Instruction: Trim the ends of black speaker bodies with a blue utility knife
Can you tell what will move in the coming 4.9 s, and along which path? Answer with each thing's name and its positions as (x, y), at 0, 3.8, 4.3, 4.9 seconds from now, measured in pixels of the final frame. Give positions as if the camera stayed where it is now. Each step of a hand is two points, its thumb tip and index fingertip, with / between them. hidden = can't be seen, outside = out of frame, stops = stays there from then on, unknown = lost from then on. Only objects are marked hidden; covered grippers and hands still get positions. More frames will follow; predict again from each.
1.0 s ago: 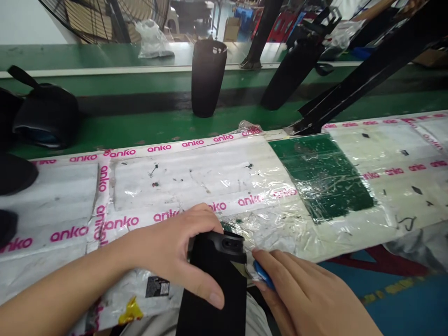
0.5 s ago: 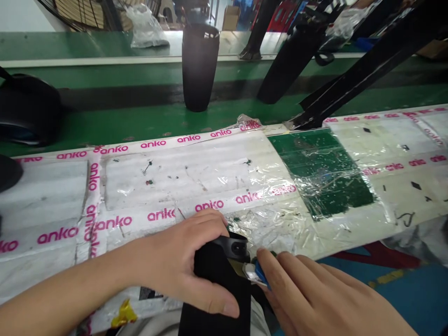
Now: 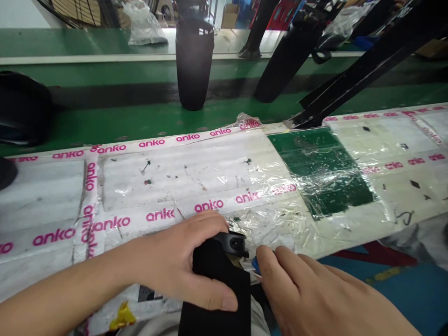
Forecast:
black fabric-covered speaker body: (217, 293) (204, 305) (210, 291) (214, 292)
blue utility knife: hidden (272, 282) (268, 272) (267, 270)
left hand: (235, 314)/(233, 254) (230, 286)/(220, 222) (229, 300)/(238, 230) (236, 293)/(238, 244)

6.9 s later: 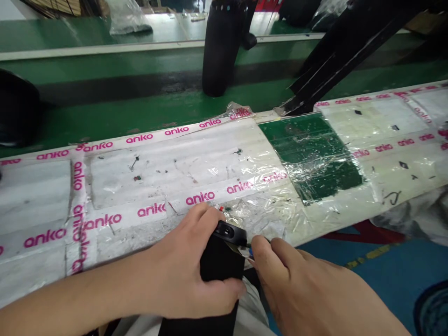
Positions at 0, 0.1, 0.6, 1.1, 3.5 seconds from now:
black fabric-covered speaker body: (209, 289) (210, 289) (211, 310) (208, 299) (195, 276)
blue utility knife: (253, 253) (253, 253) (253, 248) (264, 286) hidden
left hand: (230, 282)/(223, 246) (233, 280)/(225, 244) (240, 275)/(225, 242) (235, 264)/(220, 240) (218, 295)/(199, 243)
right hand: (284, 279)/(251, 253) (283, 276)/(250, 252) (273, 263)/(261, 265) (230, 300)/(246, 249) unknown

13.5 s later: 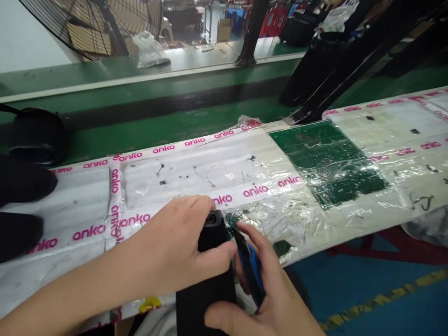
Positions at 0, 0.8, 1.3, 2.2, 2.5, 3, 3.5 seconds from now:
black fabric-covered speaker body: (206, 285) (234, 278) (209, 283) (211, 272) (210, 272) (209, 272) (207, 287)
blue utility knife: (252, 269) (278, 273) (267, 267) (249, 254) (248, 255) (248, 251) (244, 245)
left hand: (227, 246)/(207, 237) (245, 275)/(223, 224) (236, 288)/(211, 234) (237, 280)/(216, 231) (238, 280)/(215, 233) (229, 279)/(216, 234) (218, 273)/(208, 235)
right hand: (217, 304)/(234, 229) (275, 270)/(252, 235) unknown

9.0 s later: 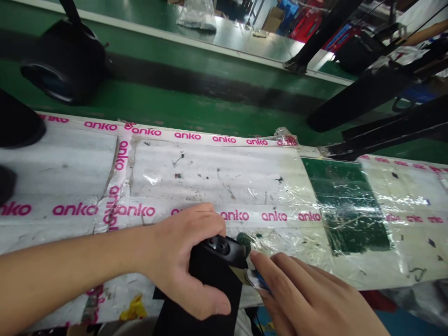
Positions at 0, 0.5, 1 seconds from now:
left hand: (238, 314)/(210, 249) (237, 317)/(210, 249) (225, 299)/(206, 249)

